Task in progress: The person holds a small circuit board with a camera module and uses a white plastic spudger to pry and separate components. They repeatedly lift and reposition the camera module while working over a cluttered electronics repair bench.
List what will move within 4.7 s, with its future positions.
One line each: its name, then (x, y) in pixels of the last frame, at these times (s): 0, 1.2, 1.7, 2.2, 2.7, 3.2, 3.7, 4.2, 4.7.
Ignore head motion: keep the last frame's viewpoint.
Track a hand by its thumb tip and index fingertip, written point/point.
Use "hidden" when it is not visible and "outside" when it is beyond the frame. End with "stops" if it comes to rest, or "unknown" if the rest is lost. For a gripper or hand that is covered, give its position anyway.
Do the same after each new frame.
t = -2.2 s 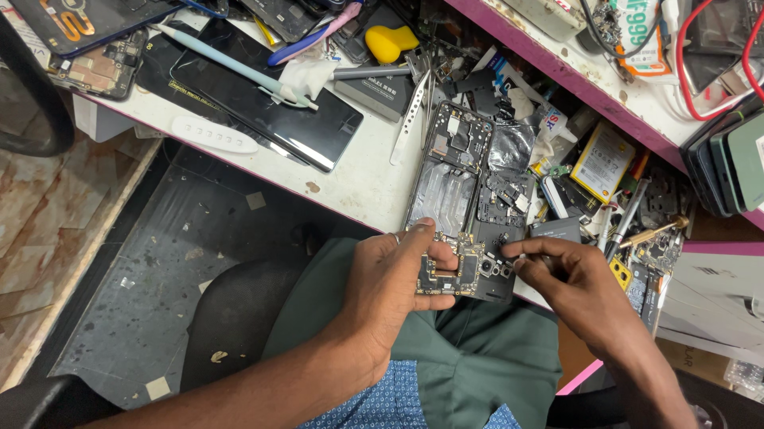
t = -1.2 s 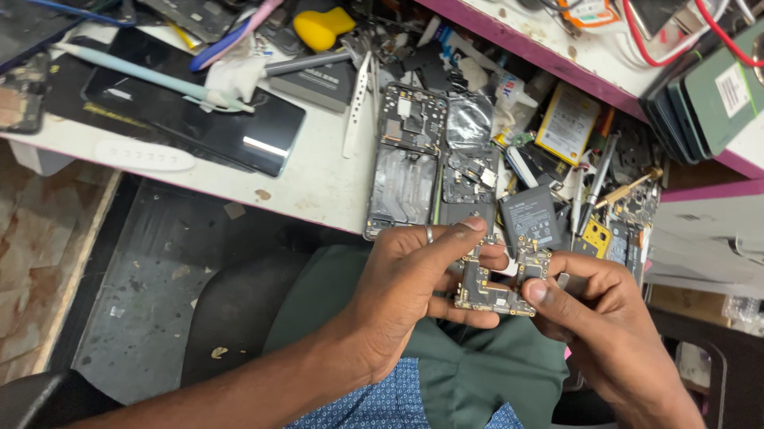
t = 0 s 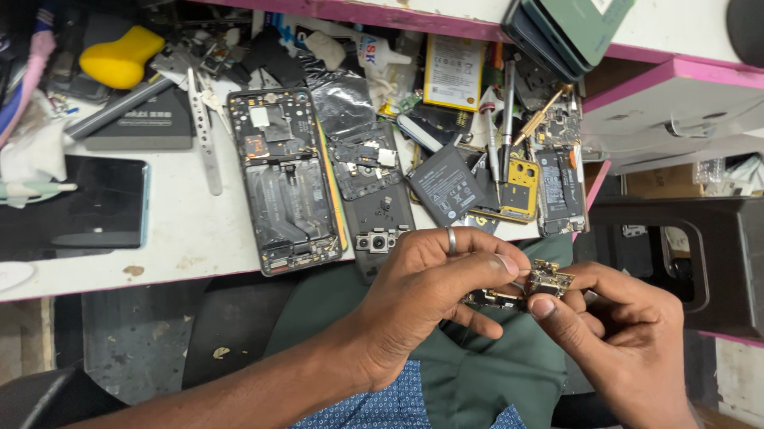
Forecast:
small U-shaped phone circuit board: (521, 286) (428, 273) (375, 274) (345, 282) (361, 280) (385, 282) (421, 283) stops
left hand: (502, 261)/(524, 274) (429, 286)/(426, 275) (362, 298)/(362, 276) (335, 309)/(332, 295) (353, 307)/(348, 290) (388, 304)/(381, 289) (403, 275)/(419, 271) (412, 274)/(425, 266) (411, 276)/(424, 272)
right hand: (541, 308)/(546, 296) (462, 290)/(474, 296) (419, 283)/(445, 292) (393, 287)/(419, 296) (409, 285)/(436, 297) (432, 293)/(442, 301) (459, 295)/(475, 296) (464, 293)/(483, 298) (462, 294)/(486, 305)

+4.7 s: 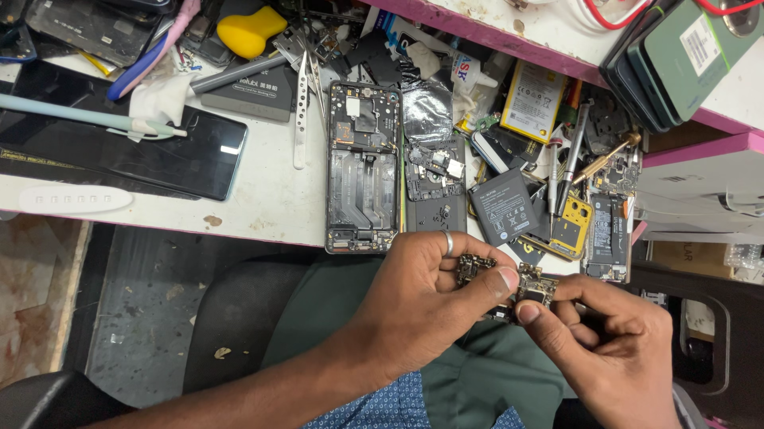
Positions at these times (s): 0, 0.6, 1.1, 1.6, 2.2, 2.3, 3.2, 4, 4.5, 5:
left hand: (509, 277)/(513, 278) (510, 281)/(510, 283) (505, 295)/(517, 285) (505, 297)/(521, 293) (502, 299)/(514, 300) (505, 301)/(515, 301) (502, 273)/(515, 263) (506, 274)/(522, 264) (507, 277)/(522, 260) (503, 273)/(513, 253)
right hand: (529, 311)/(552, 327) (523, 311)/(541, 321) (516, 319)/(534, 318) (514, 318)/(533, 315) (511, 321)/(533, 322) (510, 318)/(532, 320) (535, 298)/(538, 310) (535, 302)/(541, 309) (539, 302)/(545, 313) (540, 296)/(539, 301)

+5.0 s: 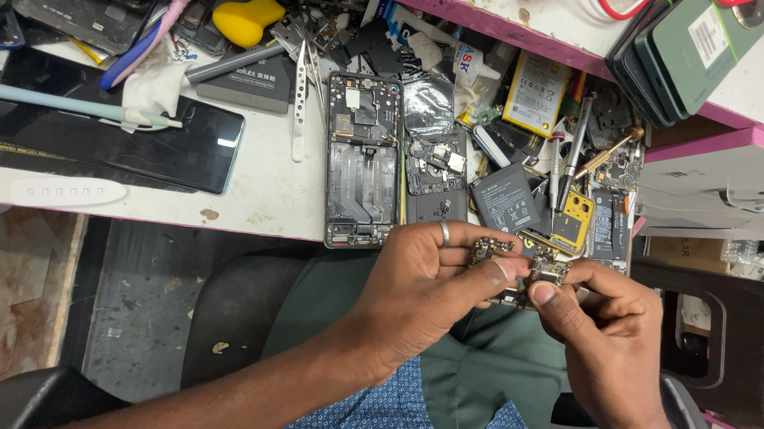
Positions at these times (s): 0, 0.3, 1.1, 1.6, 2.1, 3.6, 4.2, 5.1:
small U-shaped phone circuit board: (517, 274) (515, 279) (522, 277) (522, 278) (519, 281) (535, 268) stops
left hand: (508, 268)/(517, 248) (518, 275)/(520, 265) (511, 259)/(530, 265) (513, 262)/(529, 266) (521, 274)/(537, 276) (526, 276)/(543, 260) (523, 276)/(542, 266) (520, 278)/(539, 267)
right hand: (543, 292)/(542, 297) (544, 294)/(543, 306) (551, 290)/(547, 299) (549, 288)/(547, 304) (552, 293)/(541, 302) (554, 287)/(556, 281) (555, 289)/(563, 267) (553, 291)/(562, 266)

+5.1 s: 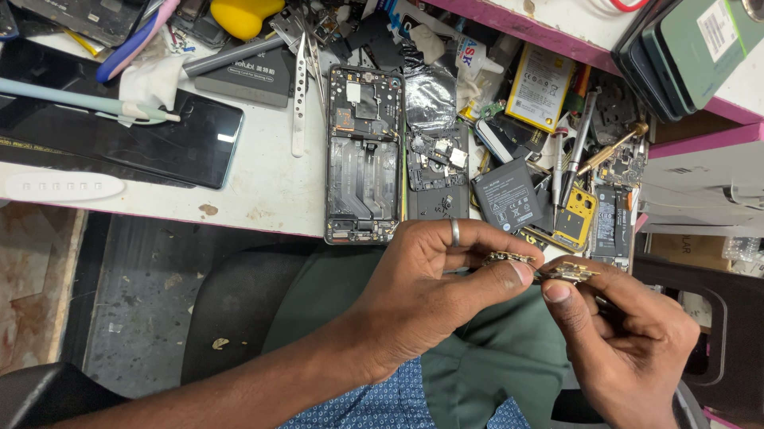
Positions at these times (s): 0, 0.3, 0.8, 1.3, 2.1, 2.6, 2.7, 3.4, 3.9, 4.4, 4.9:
small U-shaped phone circuit board: (538, 267) (532, 262) (522, 295) (523, 298) (522, 298) (522, 297) (522, 297) (514, 300) (513, 281) (513, 289) (512, 289)
left hand: (521, 273)/(540, 262) (521, 269)/(535, 252) (518, 282)/(522, 275) (523, 288)/(528, 280) (520, 293)/(529, 286) (521, 300)/(528, 293) (521, 298)/(527, 297) (515, 298)/(525, 295) (515, 270)/(512, 256) (522, 282)/(529, 274) (524, 285)/(529, 276)
right hand: (554, 287)/(563, 262) (548, 280)/(554, 283) (544, 279)/(558, 266) (539, 297)/(554, 278) (535, 305)/(548, 284) (537, 303)/(546, 283) (539, 304)/(548, 286) (532, 312)/(550, 292) (529, 310)/(544, 303) (528, 309)/(564, 325) (527, 317)/(545, 314)

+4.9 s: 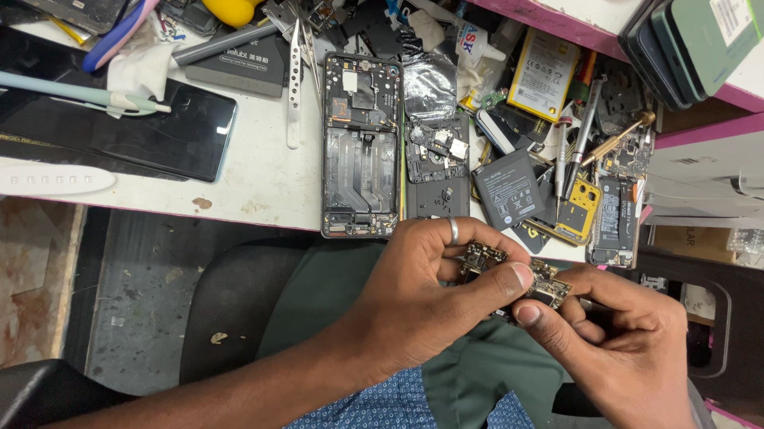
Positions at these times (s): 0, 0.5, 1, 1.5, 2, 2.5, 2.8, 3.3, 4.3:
small U-shaped phone circuit board: (512, 282) (506, 283) (509, 280) (512, 287) (513, 290) (511, 291) (511, 292) (504, 292) (467, 275)
left hand: (524, 278)/(529, 269) (514, 283)/(524, 275) (519, 288)/(524, 278) (523, 284)/(530, 272) (524, 290)/(531, 277) (522, 289)/(530, 274) (523, 289)/(531, 274) (521, 287)/(525, 274) (488, 282)/(498, 273)
right hand: (528, 311)/(545, 307) (523, 310)/(551, 321) (526, 305)/(536, 303) (543, 293)/(550, 279) (547, 298)/(547, 282) (548, 295)/(543, 282) (549, 290)/(543, 284) (545, 289)/(546, 278) (515, 285)/(518, 266)

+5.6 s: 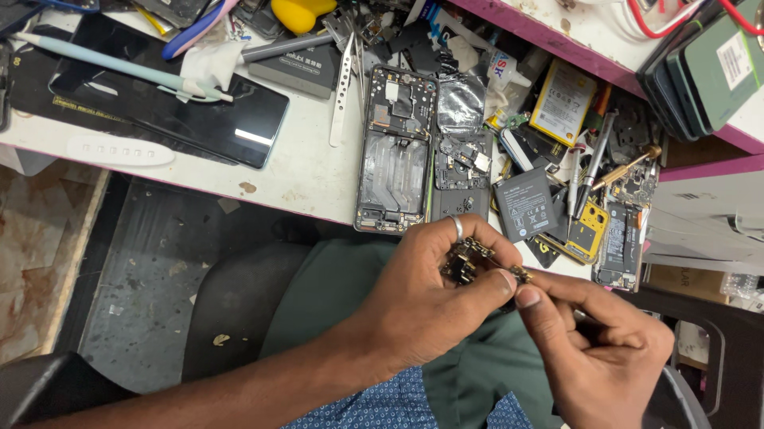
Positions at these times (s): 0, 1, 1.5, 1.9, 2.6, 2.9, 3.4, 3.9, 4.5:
small U-shaped phone circuit board: (486, 272) (580, 323) (579, 321) (553, 310) (461, 273) (424, 266) (401, 261) (420, 260) (435, 256)
left hand: (516, 280)/(514, 275) (619, 305)/(610, 304) (624, 308)/(626, 297) (589, 295)/(588, 290) (475, 260)/(474, 253) (425, 254)/(426, 245) (393, 257)/(394, 244) (418, 243)/(423, 231) (433, 239)/(432, 224)
right hand: (528, 292)/(534, 274) (618, 338)/(604, 338) (614, 341)/(598, 346) (592, 326)/(578, 331) (507, 280)/(492, 276) (457, 282)/(456, 280) (416, 302)/(431, 314) (437, 303)/(442, 302) (516, 258)/(512, 260)

